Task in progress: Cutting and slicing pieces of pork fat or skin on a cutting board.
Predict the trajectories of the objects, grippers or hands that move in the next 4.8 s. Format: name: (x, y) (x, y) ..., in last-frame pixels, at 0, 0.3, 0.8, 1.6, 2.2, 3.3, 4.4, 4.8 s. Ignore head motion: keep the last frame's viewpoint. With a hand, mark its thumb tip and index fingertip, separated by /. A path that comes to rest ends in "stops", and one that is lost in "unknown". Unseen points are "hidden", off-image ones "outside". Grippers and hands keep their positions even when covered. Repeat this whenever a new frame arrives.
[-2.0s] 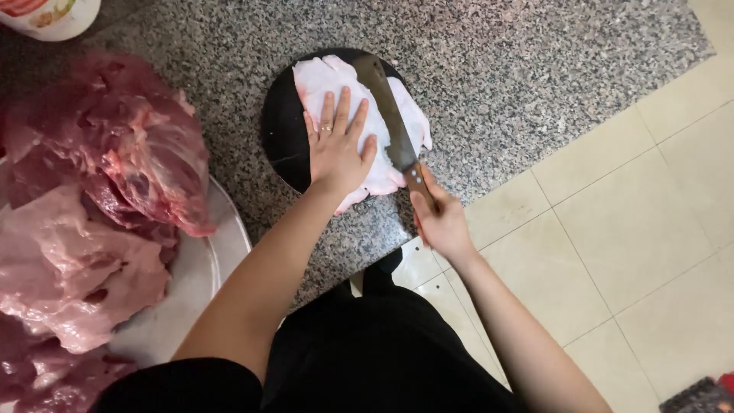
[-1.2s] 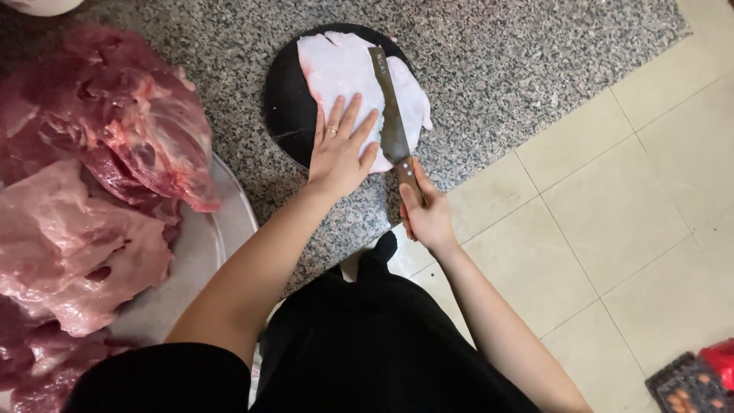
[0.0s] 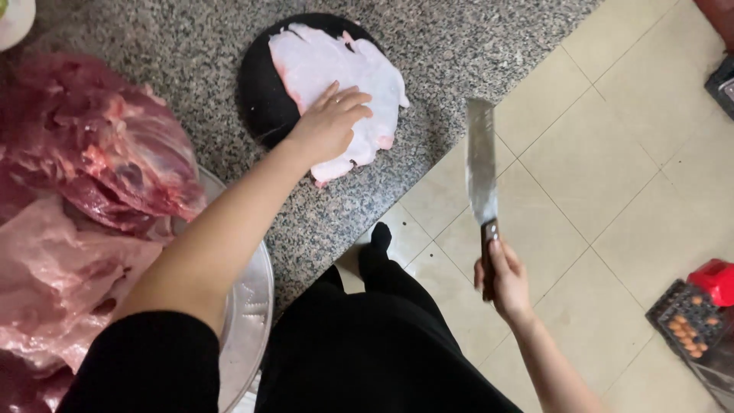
kitchen knife with wooden handle: (484, 193) (472, 205) (440, 166) (397, 194) (388, 170) (380, 210) (497, 164) (447, 142)
sheet of white pork fat: (342, 98) (346, 99) (362, 103) (358, 99) (351, 99) (351, 99) (358, 117) (347, 125)
left hand: (345, 129)/(365, 113) (361, 124)/(345, 132) (351, 154)/(351, 118) (360, 148)/(347, 101) (352, 142)/(348, 100) (348, 134)/(342, 95) (355, 112)/(335, 97) (353, 101)/(334, 102)
right hand: (495, 241)/(487, 227) (476, 243)/(474, 231) (448, 217)/(455, 188) (412, 237)/(415, 209) (397, 214)/(403, 185) (391, 251)/(393, 217) (490, 240)/(512, 211) (456, 217)/(464, 188)

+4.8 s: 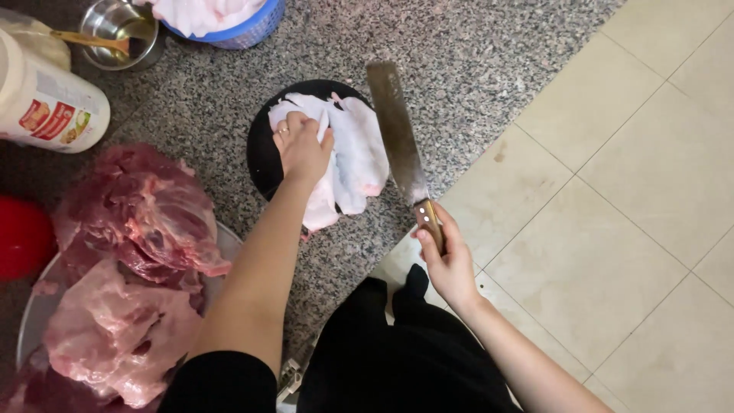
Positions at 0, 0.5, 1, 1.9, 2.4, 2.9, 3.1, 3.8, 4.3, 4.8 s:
kitchen knife with wooden handle: (405, 158) (354, 160) (348, 158) (344, 136) (333, 120) (357, 152) (343, 133) (361, 168) (415, 211) (391, 179)
left hand: (332, 132)/(318, 135) (325, 128)/(317, 135) (327, 132)/(322, 134) (324, 134)/(320, 134) (322, 132)/(314, 142) (321, 135)/(312, 146) (319, 135)/(312, 145) (318, 135)/(310, 146) (336, 166)/(345, 142) (347, 176)/(337, 160)
right hand: (422, 230)/(430, 200) (369, 215)/(377, 186) (367, 215)/(375, 186) (373, 183)/(375, 159) (367, 160)/(365, 134) (393, 187)/(390, 164) (377, 164)/(373, 142) (394, 204)/(393, 180) (460, 242)/(450, 219) (425, 231)/(425, 203)

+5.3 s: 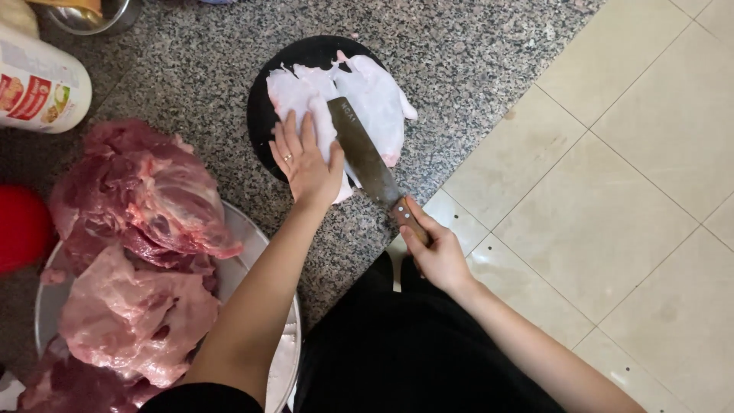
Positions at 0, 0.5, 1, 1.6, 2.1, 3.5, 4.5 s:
kitchen knife with wooden handle: (374, 174) (345, 137) (350, 162) (368, 200) (379, 224) (336, 170) (330, 163)
left hand: (339, 143)/(309, 115) (337, 154)/(307, 116) (332, 149)/(302, 116) (329, 147)/(300, 117) (324, 143)/(294, 115) (303, 127)/(290, 122) (301, 129)/(269, 105)
right hand: (403, 233)/(407, 201) (366, 192)/(373, 163) (373, 217)/(377, 188) (395, 252)/(395, 221) (411, 276)/(409, 244) (354, 231)/(363, 192) (352, 218)/(357, 188)

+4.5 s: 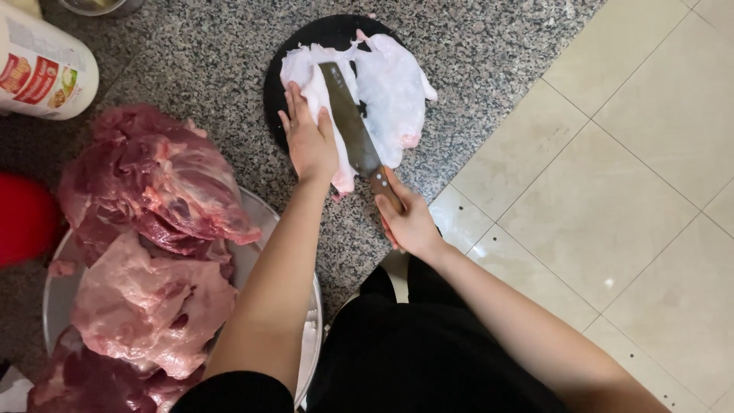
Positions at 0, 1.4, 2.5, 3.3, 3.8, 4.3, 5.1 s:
kitchen knife with wooden handle: (358, 143) (356, 115) (331, 85) (363, 157) (417, 184) (367, 134) (339, 130)
left hand: (324, 110)/(292, 84) (312, 74)/(290, 54) (310, 84)/(282, 61) (302, 85)/(276, 62) (290, 94)/(281, 100) (312, 114)/(276, 111) (312, 120)/(303, 121)
right hand: (382, 199)/(384, 170) (379, 179)/(386, 142) (364, 135)/(363, 107) (395, 208)/(393, 179) (463, 233)/(456, 202) (395, 200)/(399, 162) (365, 188)/(370, 150)

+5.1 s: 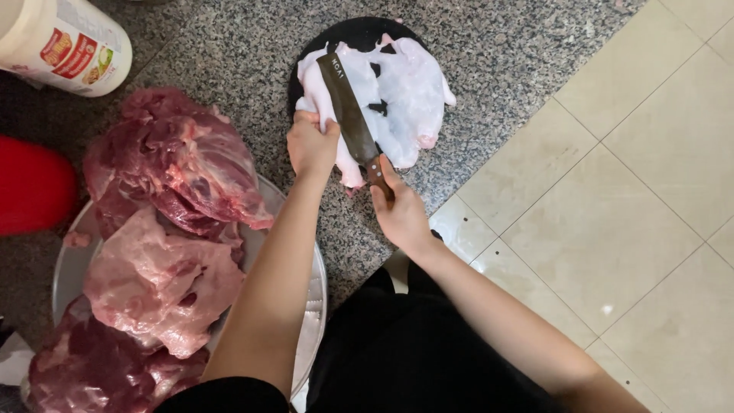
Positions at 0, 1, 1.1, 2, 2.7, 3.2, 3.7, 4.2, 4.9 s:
kitchen knife with wooden handle: (357, 132) (451, 227) (457, 233) (437, 131) (477, 95) (490, 136) (409, 111) (405, 121) (454, 186)
sheet of white pork fat: (369, 106) (371, 98) (373, 97) (381, 81) (394, 63) (393, 68) (381, 68) (381, 73) (390, 72)
left hand: (330, 122)/(321, 122) (351, 148)/(331, 155) (358, 152)/(339, 159) (333, 103)/(337, 110) (393, 135)/(382, 141) (408, 135)/(393, 140) (402, 135)/(392, 141) (401, 137)/(390, 147) (407, 145)/(392, 151)
right hand: (376, 190)/(384, 154) (493, 279)/(485, 247) (499, 284)/(490, 255) (459, 169)/(460, 145) (492, 137)/(500, 110) (488, 188)/(500, 172) (436, 184)/(443, 148) (435, 196)/(436, 163) (489, 251)/(485, 214)

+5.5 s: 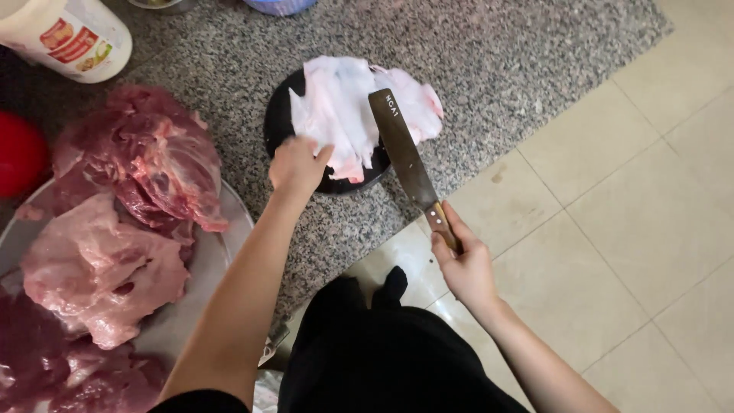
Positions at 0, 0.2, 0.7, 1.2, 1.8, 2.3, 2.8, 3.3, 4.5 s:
kitchen knife with wooden handle: (413, 172) (408, 154) (384, 125) (364, 121) (366, 122) (367, 127) (363, 125) (456, 117) (485, 86)
sheet of white pork fat: (359, 115) (374, 114) (376, 124) (370, 127) (373, 129) (373, 127) (373, 122) (362, 124) outside
left hand: (332, 151)/(314, 153) (342, 104)/(320, 92) (333, 92)/(317, 99) (327, 97)/(312, 106) (320, 106)/(308, 112) (318, 111)/(304, 115) (316, 114)/(301, 113) (303, 100)/(281, 101) outside
right hand: (439, 241)/(446, 206) (432, 222)/(441, 193) (412, 176)/(414, 153) (395, 166)/(395, 144) (402, 165)/(399, 143) (403, 168)/(401, 148) (396, 172)/(394, 146) (477, 164)/(482, 138) (501, 138)/(508, 107)

